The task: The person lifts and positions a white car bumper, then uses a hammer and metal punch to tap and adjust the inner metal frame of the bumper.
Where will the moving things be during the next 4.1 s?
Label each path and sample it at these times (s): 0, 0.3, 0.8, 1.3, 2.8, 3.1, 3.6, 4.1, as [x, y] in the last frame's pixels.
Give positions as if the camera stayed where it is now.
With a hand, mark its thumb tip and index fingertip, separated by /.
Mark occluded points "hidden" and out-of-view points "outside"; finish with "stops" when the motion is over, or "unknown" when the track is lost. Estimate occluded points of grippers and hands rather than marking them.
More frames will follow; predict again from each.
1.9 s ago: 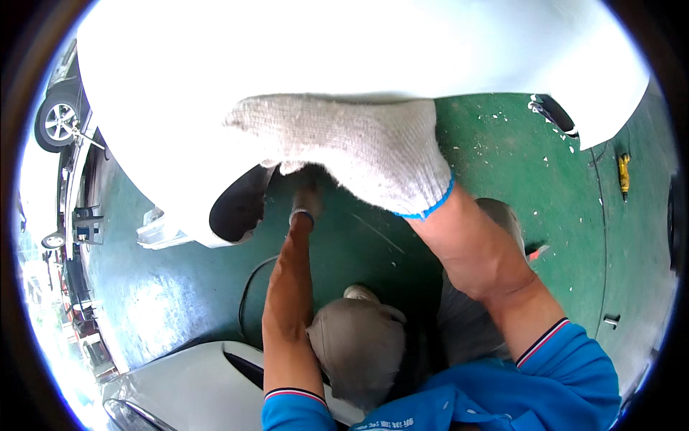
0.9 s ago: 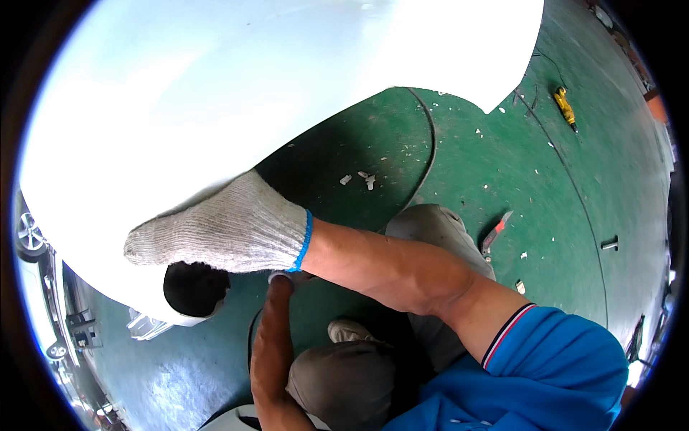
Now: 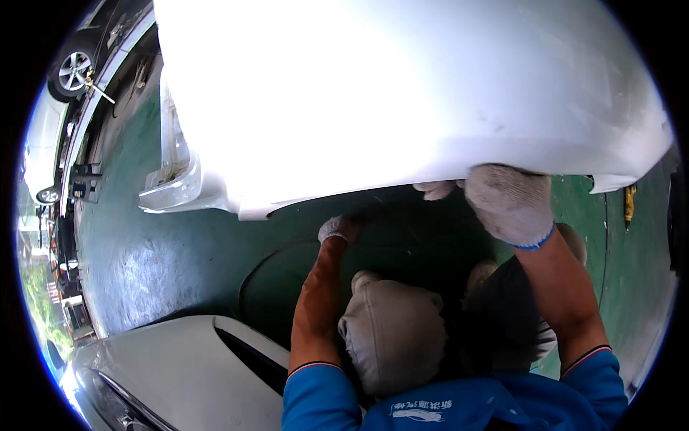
left hand: [358, 222]/[351, 223] [353, 232]/[348, 235] [364, 201]/[359, 205] [370, 212]/[364, 201] unknown
right hand: [513, 152]/[436, 152] [493, 168]/[421, 155] [475, 182]/[437, 157] [478, 228]/[452, 202] [597, 410]/[586, 413] [626, 369]/[616, 377] unknown

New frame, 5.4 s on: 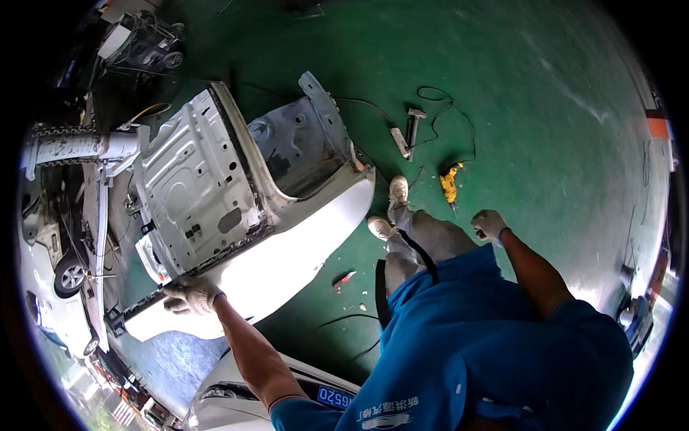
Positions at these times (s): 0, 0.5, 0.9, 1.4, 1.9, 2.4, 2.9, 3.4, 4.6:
short-handled sledgehammer: [415, 124] [415, 124] [415, 124] [415, 124] [415, 124] [415, 124] [415, 124] [415, 124] [433, 94]
grey extension cord with power strip: [361, 101] [361, 101] [361, 101] [361, 101] [361, 101] [336, 128] [325, 107] [342, 90] [342, 90]
left hand: [178, 277]/[161, 292] [194, 282]/[174, 294] [264, 242]/[252, 259] [310, 212]/[294, 229] [380, 133]/[364, 129] [325, 148]/[320, 144] [335, 96]/[327, 95] [378, 132]/[373, 128] [415, 129]/[412, 129]
right hand: [473, 223]/[481, 227] [478, 211]/[477, 215] [473, 170]/[472, 174] [438, 143]/[440, 146] [414, 137]/[420, 138] [421, 94]/[424, 90] [405, 83]/[407, 73] [403, 81]/[406, 72] [430, 100]/[430, 95]

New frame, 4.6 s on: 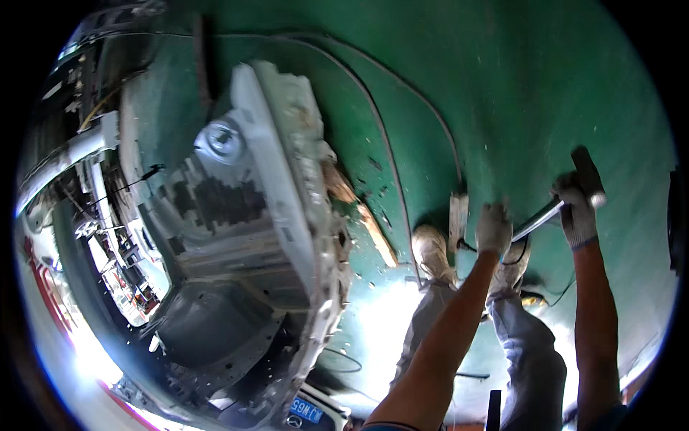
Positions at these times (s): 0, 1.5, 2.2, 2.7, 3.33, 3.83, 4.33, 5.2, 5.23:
short-handled sledgehammer: [577, 187] hidden [42, 312] [136, 430] [165, 355] [172, 333] [159, 293] [186, 387] [186, 391]
long metal punch: hidden hidden hidden hidden [239, 405] [252, 327] [259, 355] [259, 375] [259, 375]
left hand: [503, 214]/[499, 208] outside outside outside [154, 354]/[198, 379] [227, 335]/[236, 358] [236, 364]/[251, 392] [256, 373]/[266, 391] [256, 373]/[266, 392]

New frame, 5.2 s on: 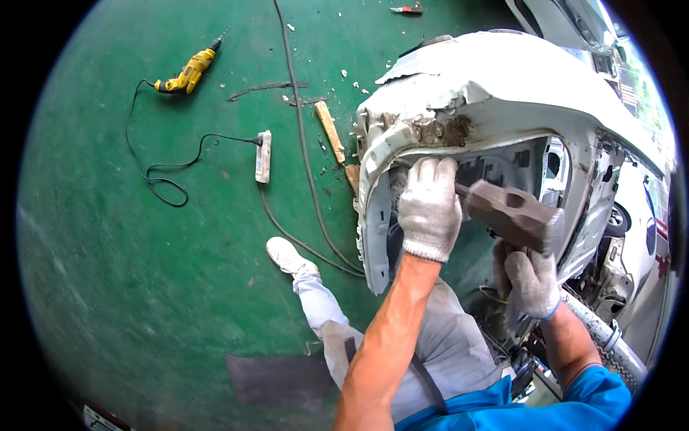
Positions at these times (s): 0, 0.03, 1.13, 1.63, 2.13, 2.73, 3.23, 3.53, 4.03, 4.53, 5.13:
short-handled sledgehammer: [515, 220] [518, 219] [576, 203] [517, 255] [514, 244] [511, 226] [650, 321] [495, 254] [457, 261] [431, 268] [435, 271]
long metal punch: [444, 183] [444, 184] [437, 179] [422, 211] [436, 195] [435, 179] [441, 174] [432, 198] [415, 238] [421, 226] [459, 226]
left hand: [444, 188]/[452, 163] [443, 189]/[451, 164] [441, 188]/[446, 163] [429, 207]/[432, 191] [449, 204]/[455, 180] [446, 189]/[450, 165] [443, 183]/[442, 165] [375, 267]/[376, 258] [427, 238]/[432, 225] [418, 221]/[426, 209] [456, 222]/[472, 214]
right hand: [511, 254]/[499, 254] [512, 254]/[499, 253] [564, 246]/[543, 251] [503, 284]/[493, 287] [507, 273]/[497, 276] [498, 256]/[489, 255] [605, 234]/[579, 244] [485, 278]/[481, 293] [443, 288]/[444, 293] [421, 292]/[422, 300] [428, 289]/[424, 299]

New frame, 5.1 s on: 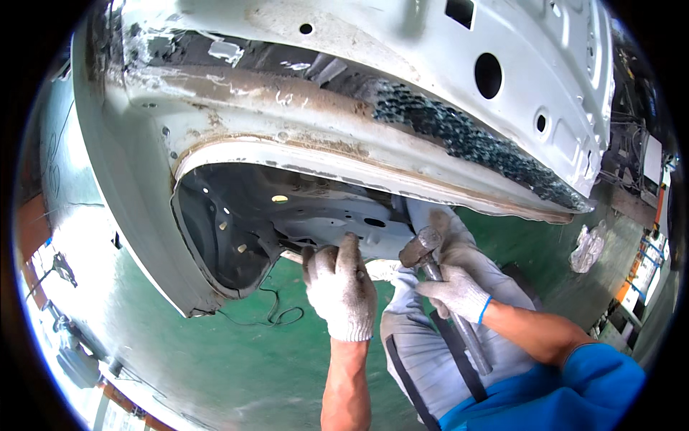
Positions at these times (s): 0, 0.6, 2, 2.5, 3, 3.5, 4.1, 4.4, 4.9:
short-handled sledgehammer: [423, 254] [426, 249] [440, 338] [388, 292] [389, 258] [414, 240] [339, 263] [519, 331] [387, 255]
long metal punch: [347, 272] [360, 265] [284, 261] [283, 268] [278, 264] [273, 256] [294, 240] [302, 234] [284, 258]
left hand: [353, 254]/[352, 236] [359, 249]/[360, 232] [276, 236]/[266, 219] [273, 242]/[261, 228] [280, 238]/[267, 230] [280, 238]/[268, 223] [272, 233]/[260, 224] [286, 224]/[276, 212] [305, 245]/[295, 232]
right hand: [420, 288]/[428, 293] [424, 282]/[434, 284] [367, 342]/[356, 313] [361, 318]/[354, 295] [394, 296]/[387, 290] [418, 268]/[425, 285] [364, 304]/[354, 296] [344, 310]/[339, 291] [381, 296]/[387, 298]

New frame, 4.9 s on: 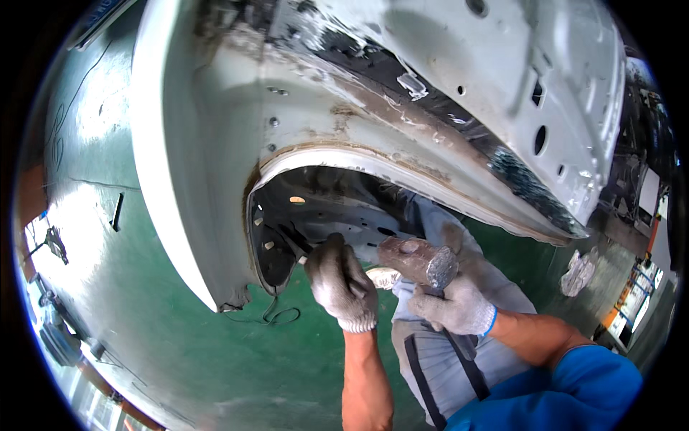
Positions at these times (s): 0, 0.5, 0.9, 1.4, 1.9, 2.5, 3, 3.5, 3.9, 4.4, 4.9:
short-handled sledgehammer: [419, 264] [433, 248] [393, 259] [405, 241] [428, 229] [455, 291] [418, 253] [401, 270] [414, 266] [348, 294] [412, 261]
long metal punch: [321, 261] [303, 272] [314, 263] [328, 251] [341, 241] [317, 250] [306, 249] [306, 251] [304, 256] [291, 251] [302, 256]
left hand: [342, 250]/[333, 237] [304, 247]/[293, 237] [294, 220]/[285, 209] [312, 215]/[299, 203] [358, 228]/[350, 218] [317, 233]/[309, 219] [319, 234]/[310, 224] [320, 238]/[311, 228] [312, 240]/[304, 227] [308, 239]/[299, 230] [313, 244]/[306, 230]
right hand: [413, 301]/[414, 303] [425, 287]/[426, 282] [389, 298]/[384, 286] [371, 283]/[384, 272] [423, 259]/[426, 269] [423, 266]/[421, 257] [417, 291]/[409, 274] [385, 300]/[383, 276] [402, 298]/[401, 276] [357, 312]/[359, 296] [400, 290]/[398, 266]

